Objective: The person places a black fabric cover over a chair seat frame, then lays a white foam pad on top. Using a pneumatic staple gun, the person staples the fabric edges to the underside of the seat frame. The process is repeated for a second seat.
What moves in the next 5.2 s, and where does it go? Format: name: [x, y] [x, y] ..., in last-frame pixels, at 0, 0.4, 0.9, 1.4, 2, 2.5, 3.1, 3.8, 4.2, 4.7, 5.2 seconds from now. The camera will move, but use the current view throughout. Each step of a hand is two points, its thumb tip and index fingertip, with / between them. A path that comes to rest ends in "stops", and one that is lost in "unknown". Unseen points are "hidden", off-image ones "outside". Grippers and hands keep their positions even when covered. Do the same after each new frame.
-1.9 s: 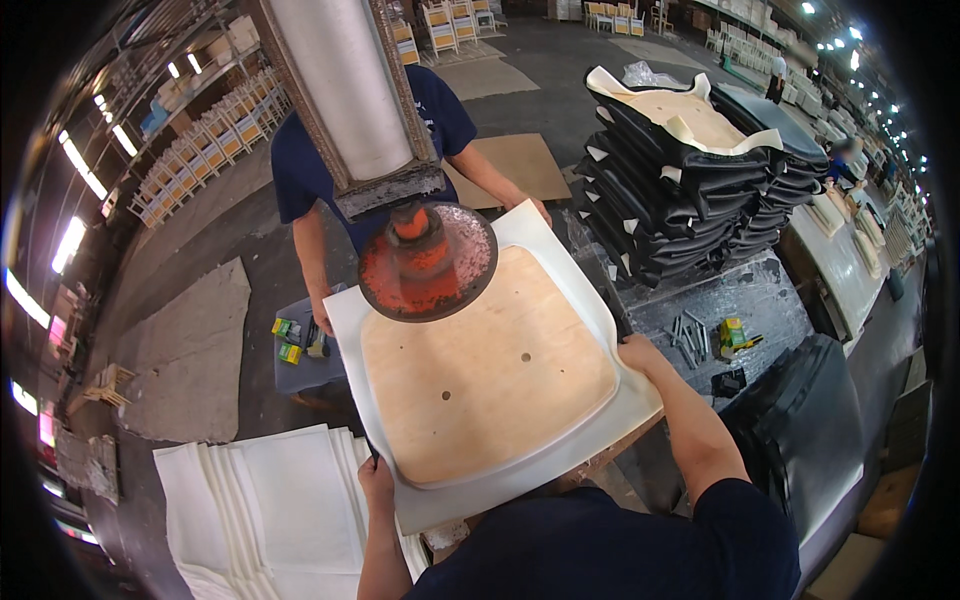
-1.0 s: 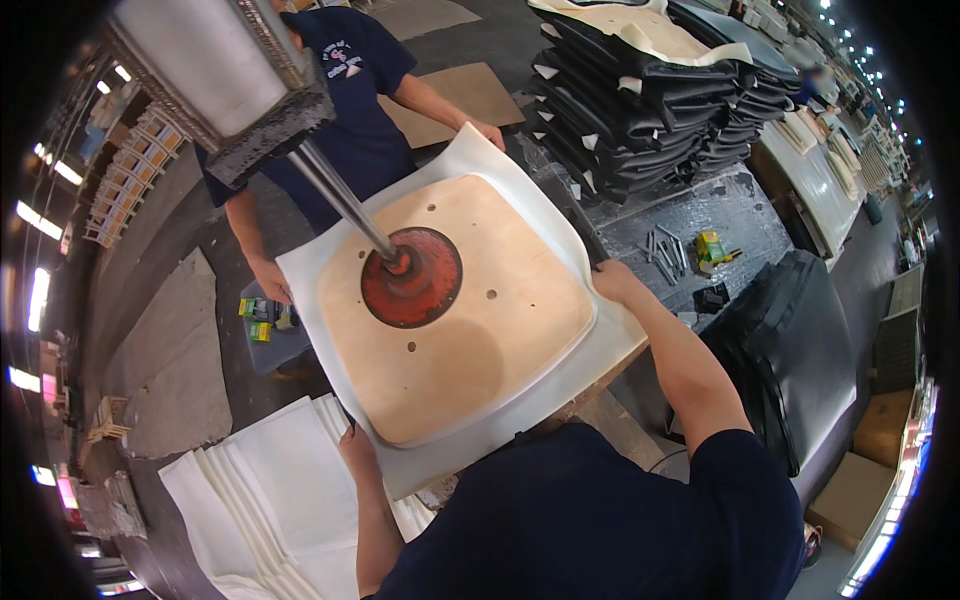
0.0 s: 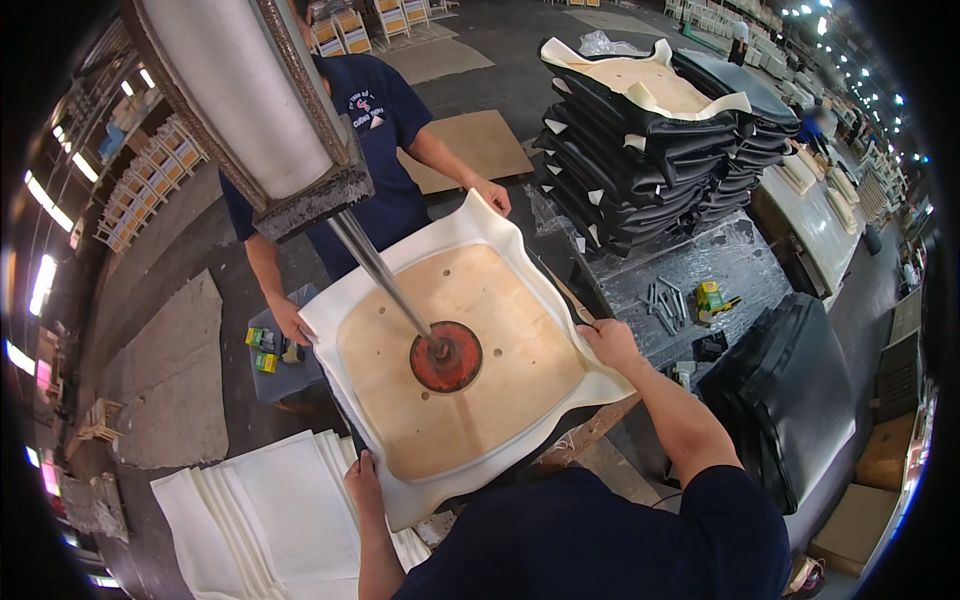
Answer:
black fabric cover: [533, 454] [525, 450] [520, 449] [509, 449] [509, 449] [510, 448] [504, 462] [508, 459] [522, 446] [552, 429] [524, 446]
left hand: [363, 442]/[376, 462] [367, 444]/[376, 467] [357, 419]/[362, 437] [474, 431]/[476, 406] [465, 435]/[466, 408] [432, 492]/[444, 500] [441, 474]/[466, 481] [431, 470]/[463, 486] [469, 460]/[484, 468] [568, 425]/[553, 392] [563, 437]/[550, 413]
right hand: [577, 326]/[592, 333] [575, 330]/[593, 335] [574, 330]/[592, 338] [504, 375]/[504, 358] [497, 382]/[503, 363] [603, 364]/[595, 367] [552, 419]/[558, 439] [551, 415]/[559, 442] [605, 423]/[606, 442] [675, 404]/[679, 403] [672, 393]/[683, 389]

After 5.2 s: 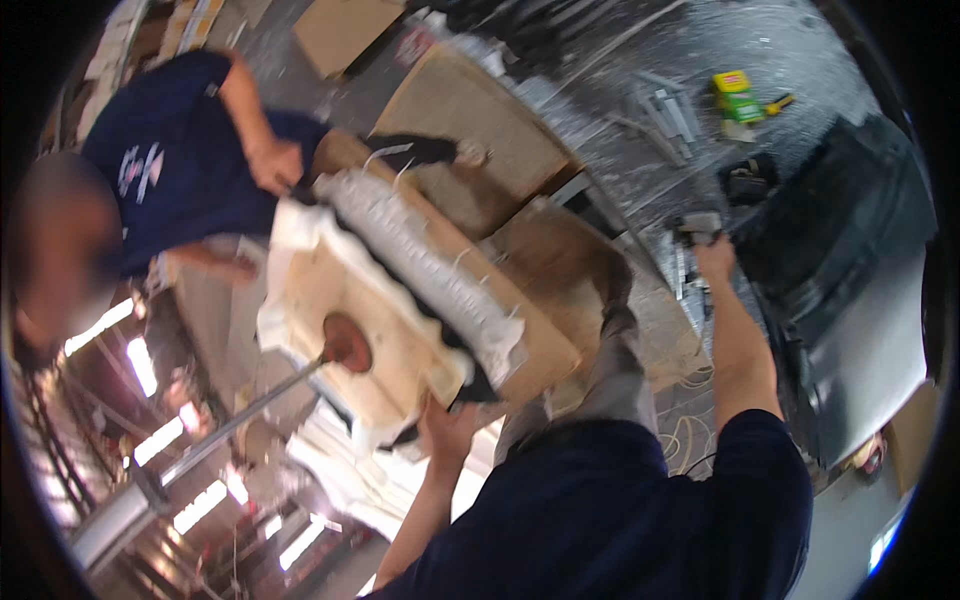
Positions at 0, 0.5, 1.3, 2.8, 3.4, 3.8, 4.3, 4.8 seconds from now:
grey pneumatic staple gun: [701, 240] [677, 318] [528, 420] [385, 402] [459, 368] [450, 361] [451, 358] [447, 353]
white foam pad: [360, 327] [362, 330] [389, 311] [389, 309] [404, 301] [407, 295] stops
black fabric cover: [468, 382] [483, 328] [489, 353] [480, 336] stops
left hand: [474, 402]/[454, 378] [461, 357]/[459, 352] [464, 384]/[452, 377] [447, 355]/[441, 356] [446, 347]/[445, 347] [452, 356]/[445, 352] [446, 353]/[446, 352] [443, 354]/[446, 349]
right hand: [694, 243]/[714, 232] [663, 314]/[675, 297] [518, 425]/[530, 393] [384, 420]/[389, 376] [450, 379]/[473, 367] [444, 373]/[468, 367] [443, 368]/[464, 361] [440, 363]/[461, 359]

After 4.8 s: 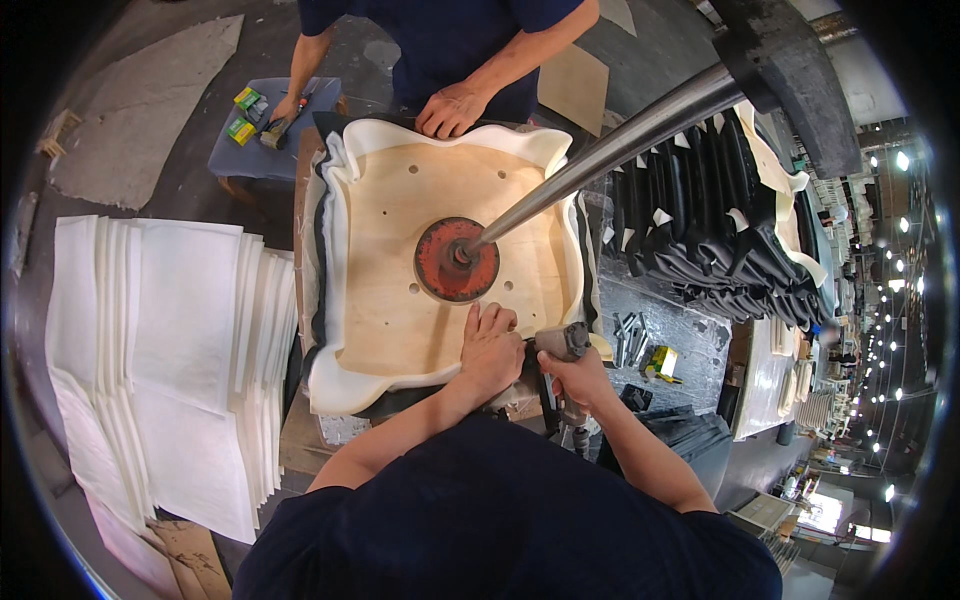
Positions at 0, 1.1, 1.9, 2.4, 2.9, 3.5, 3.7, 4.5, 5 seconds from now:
grey pneumatic staple gun: [562, 354] [554, 347] [561, 362] [479, 395] [472, 386] [520, 416] [549, 408] [558, 359] [552, 352]
black fabric cover: [526, 357] [477, 374] [479, 372] [443, 369] [443, 368] [510, 357] [522, 350] stops
left hand: [523, 348]/[515, 345] [422, 395]/[417, 382] [429, 384]/[420, 378] [436, 359]/[426, 356] [440, 359]/[434, 356] [477, 361]/[477, 346] [510, 365]/[504, 341] [517, 347]/[510, 343] [513, 350]/[506, 345]
right hand: [538, 354]/[546, 364] [532, 355]/[544, 352] [535, 363]/[544, 363] [456, 390]/[461, 390] [447, 377]/[452, 392] [501, 407]/[505, 406] [532, 398]/[535, 397] [537, 363]/[546, 372] [532, 358]/[547, 361]

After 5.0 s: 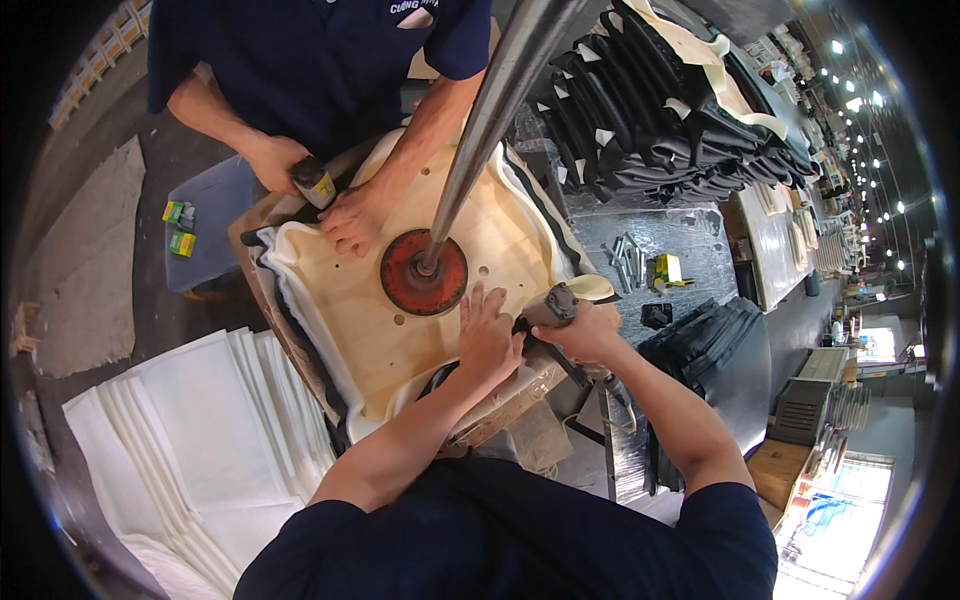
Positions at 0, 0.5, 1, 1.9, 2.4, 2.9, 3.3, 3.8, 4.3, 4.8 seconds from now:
grey pneumatic staple gun: [554, 318] [551, 325] [553, 331] [546, 340] [548, 348] [546, 355] [540, 352] [545, 342] [531, 355] [534, 359]
black fabric cover: [519, 328] [519, 336] [517, 342] [509, 350] [504, 347] [502, 350] [505, 356] [502, 348] [499, 363] [494, 350]
left hand: [517, 331]/[509, 329] [516, 332]/[507, 330] [512, 336]/[501, 334] [502, 343]/[495, 340] [497, 359]/[486, 345] [499, 364]/[486, 354] [497, 351]/[491, 349] [493, 359]/[482, 354] [492, 352]/[484, 353] [486, 361]/[473, 354]
right hand: [536, 332]/[553, 328] [534, 341]/[552, 341] [534, 345]/[548, 346] [521, 356]/[541, 350] [528, 361]/[538, 355] [526, 369]/[534, 365] [519, 366]/[532, 362] [518, 359]/[532, 356] [511, 367]/[526, 365] [511, 373]/[519, 362]

